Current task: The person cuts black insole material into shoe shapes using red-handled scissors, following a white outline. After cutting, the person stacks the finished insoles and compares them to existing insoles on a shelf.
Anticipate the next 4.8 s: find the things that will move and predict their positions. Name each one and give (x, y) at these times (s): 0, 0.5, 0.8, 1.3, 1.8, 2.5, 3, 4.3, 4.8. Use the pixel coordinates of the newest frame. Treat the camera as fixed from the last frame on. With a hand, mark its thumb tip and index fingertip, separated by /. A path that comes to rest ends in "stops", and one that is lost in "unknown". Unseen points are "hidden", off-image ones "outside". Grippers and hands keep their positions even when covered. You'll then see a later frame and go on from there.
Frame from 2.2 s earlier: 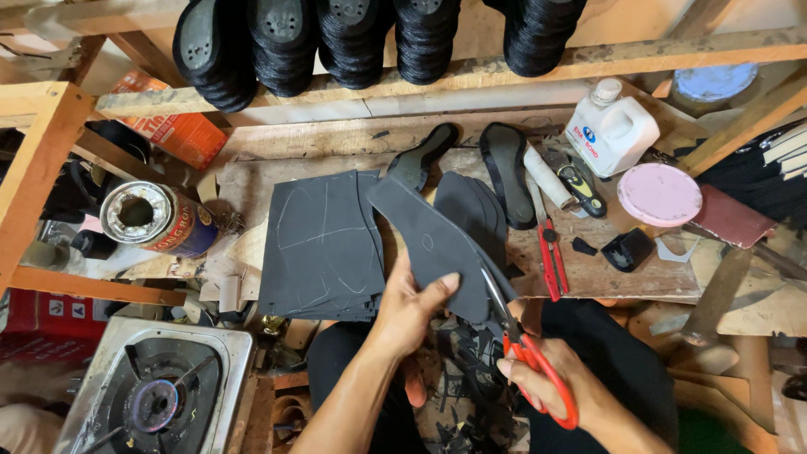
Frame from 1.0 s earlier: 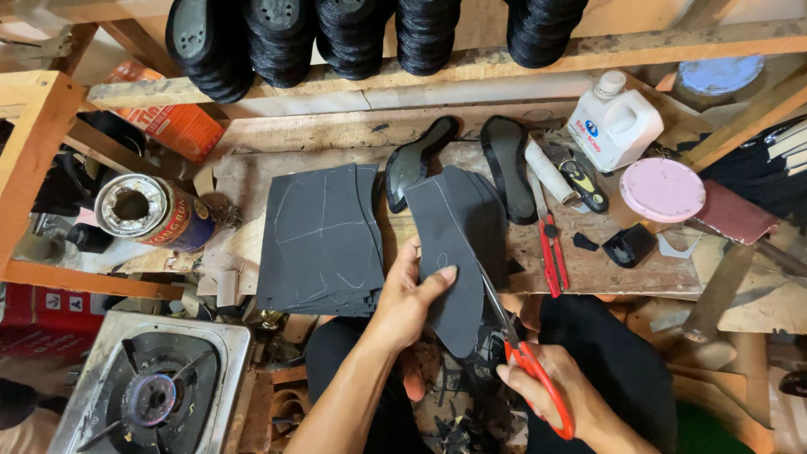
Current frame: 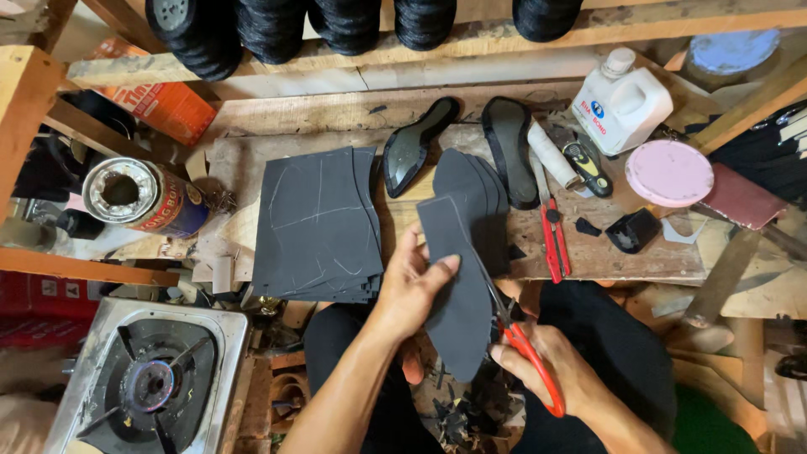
red-handled scissors: (512, 330) (515, 345) (515, 352) (511, 341) (516, 342) (516, 349) (525, 361) (521, 362) (519, 365)
black insole cutout: (456, 288) (464, 314) (461, 314) (470, 335) (474, 338) (471, 353) (411, 345) (416, 350) (414, 351)
left hand: (456, 260)/(444, 217) (463, 285)/(453, 242) (452, 266)/(443, 223) (466, 281)/(457, 233) (469, 285)/(460, 237) (471, 303)/(465, 253) (447, 313)/(454, 304) (462, 330)/(466, 326) (464, 330)/(468, 326)
right hand: (496, 350)/(508, 353) (495, 361)/(489, 356) (497, 369)/(496, 367) (490, 350)/(483, 342) (498, 353)/(497, 355) (496, 365)/(492, 364) (511, 387)/(520, 382) (510, 387)/(532, 387) (512, 386)/(534, 389)

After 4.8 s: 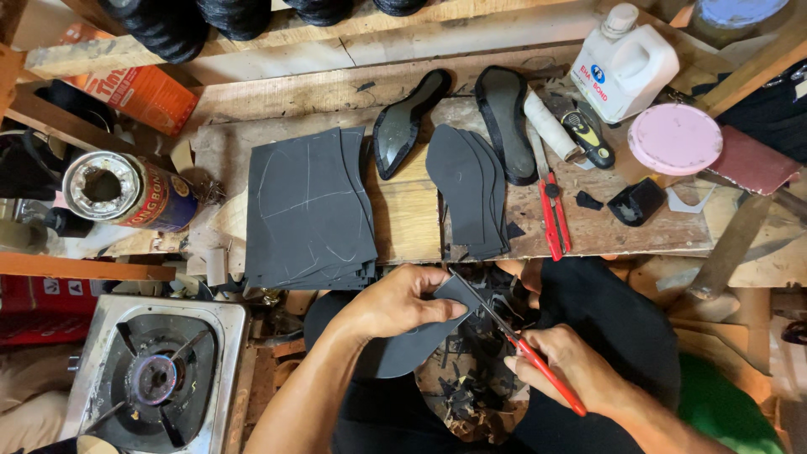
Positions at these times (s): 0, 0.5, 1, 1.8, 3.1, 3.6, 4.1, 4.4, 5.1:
red-handled scissors: (521, 343) (560, 316) (553, 316) (543, 313) (524, 168) stops
black insole cutout: (414, 335) (393, 167) (458, 191) (465, 186) hidden hidden hidden hidden hidden
stack of flat black insole cutouts: (468, 189) (468, 189) (468, 189) (468, 189) (469, 185) (463, 187) (463, 187) (454, 177) (472, 183)
left hand: (463, 312)/(468, 307) (407, 234)/(400, 218) (460, 242)/(433, 212) (477, 247)/(454, 215) (401, 186)/(392, 174) (381, 175)/(379, 173) stops
right hand: (515, 364)/(537, 366) (537, 336)/(549, 342) (529, 338)/(544, 342) (522, 342)/(535, 341) (476, 229)/(506, 203) (473, 208)/(511, 176) (461, 201)/(494, 156) (465, 211)/(491, 152) (468, 211)/(475, 184)

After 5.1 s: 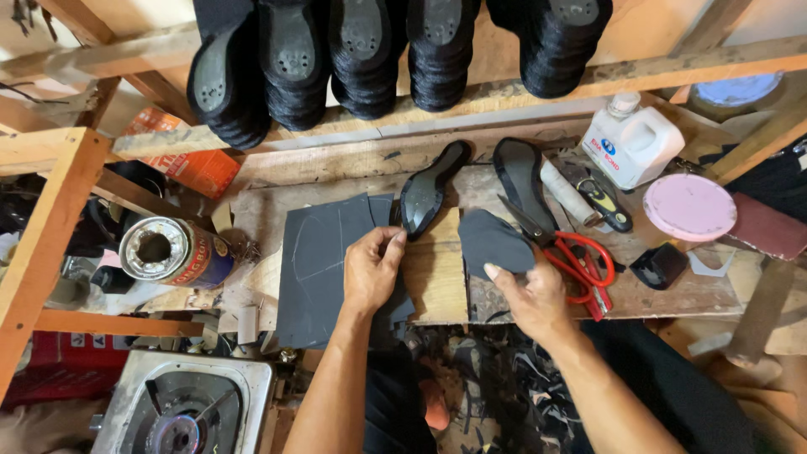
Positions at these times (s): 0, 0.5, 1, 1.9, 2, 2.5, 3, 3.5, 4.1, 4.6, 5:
stack of flat black insole cutouts: (497, 247) (477, 305) (464, 289) (471, 283) (477, 281) (500, 251) (515, 208) (454, 167) (457, 177) stops
molded black insole with gray shank: (430, 189) (430, 189) (430, 189) (430, 189) (430, 189) (430, 189) (437, 169) (403, 217) (430, 248) (429, 240) (423, 243)
left hand: (402, 234)/(401, 234) (432, 258)/(435, 212) (422, 236)/(421, 220) (428, 227)/(431, 214) (424, 221)/(425, 202) (403, 241)/(385, 221) (444, 194)/(408, 175) (362, 244)/(397, 236) (397, 298)/(407, 262) (378, 270)/(394, 235) (378, 266)/(386, 237)
right hand: (491, 271)/(497, 245) (497, 301)/(464, 278) (481, 347)/(479, 290) (488, 346)/(487, 285) (494, 338)/(493, 284) (509, 294)/(519, 255) (520, 248)/(533, 214) (449, 194)/(456, 165) (545, 183)/(547, 169) (544, 193)/(552, 173) (570, 119)/(591, 103)

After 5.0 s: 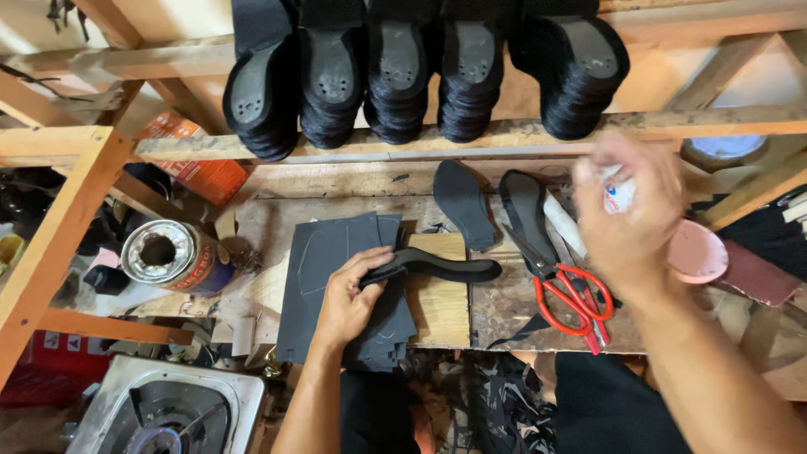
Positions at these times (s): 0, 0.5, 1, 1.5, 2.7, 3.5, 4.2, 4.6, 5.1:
molded black insole with gray shank: (429, 265) (443, 265) (432, 276) (427, 278) (444, 262) (442, 261) (444, 264) stops
left hand: (379, 284)/(390, 256) (360, 259)/(358, 235) (369, 261)/(376, 249) (367, 264)/(379, 252) (313, 208)/(264, 153) (280, 167)/(241, 139) (252, 120)/(216, 82) (244, 121)/(212, 89) (262, 135)/(216, 88)
right hand: (581, 159)/(602, 146) (484, 294)/(478, 284) (493, 304)/(477, 291) (487, 305)/(471, 293) (484, 288)/(473, 275) stops

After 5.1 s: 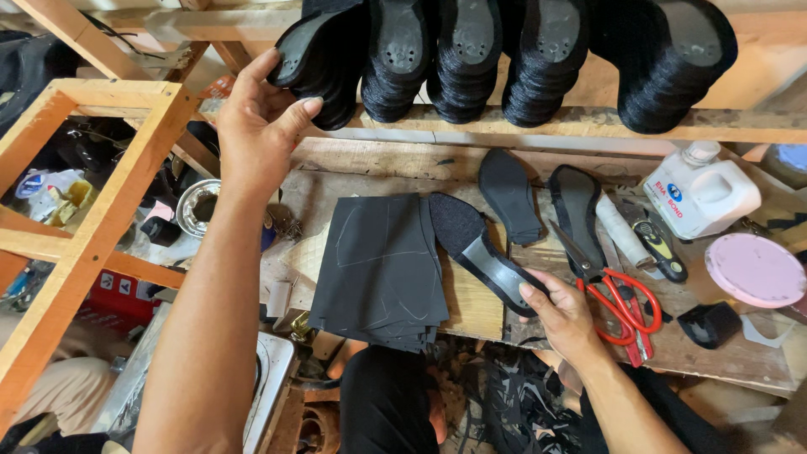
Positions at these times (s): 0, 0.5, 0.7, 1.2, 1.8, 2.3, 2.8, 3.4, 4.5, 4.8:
molded black insole with gray shank: (483, 255) (483, 255) (483, 254) (461, 260) (285, 130) (298, 22) (322, 144) (380, 178) (193, 158) outside
left hand: (317, 104)/(278, 53) (325, 116)/(276, 54) (328, 117)/(284, 63) (417, 277)/(382, 235) (307, 208)/(274, 156) (278, 12)/(274, 14) (292, 29)/(296, 36) (391, 202)/(385, 163) (195, 274)/(195, 252) (284, 59)/(290, 23)
right hand: (522, 285)/(512, 270) (523, 286)/(514, 270) (521, 286)/(511, 271) (519, 313)/(505, 291) (503, 313)/(501, 293) (503, 320)/(502, 304) stops

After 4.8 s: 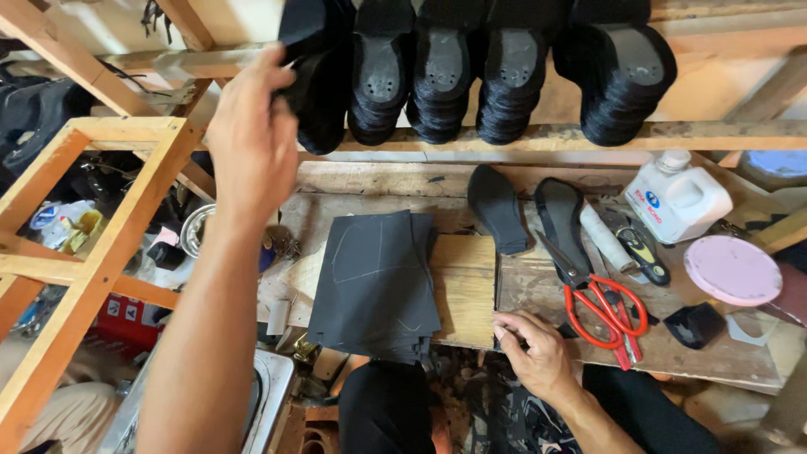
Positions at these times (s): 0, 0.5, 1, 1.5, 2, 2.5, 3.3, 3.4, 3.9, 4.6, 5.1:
molded black insole with gray shank: (303, 32) (304, 68) hidden hidden hidden hidden hidden hidden hidden hidden hidden
stack of molded black insoles: (320, 98) (312, 89) (266, 102) (447, 302) (499, 315) (491, 286) (497, 291) (496, 289) (511, 286) (491, 305) (512, 285)
left hand: (278, 92)/(282, 61) (303, 36)/(316, 76) (227, 72)/(251, 60) (445, 332)/(438, 292) (455, 321)/(490, 302) (433, 300)/(482, 279) (439, 302)/(499, 290) (434, 306)/(483, 279) (440, 304)/(497, 281) (442, 303)/(495, 289) (443, 303)/(500, 288)
right hand: (498, 330)/(496, 316) (498, 331)/(497, 319) (498, 330)/(497, 319) (525, 349)/(527, 325) (561, 368)/(563, 324) (501, 368)/(514, 318) (497, 393)/(508, 323) (512, 376)/(519, 315) (525, 369)/(543, 309) (583, 342)/(610, 285) (534, 364)/(553, 309)

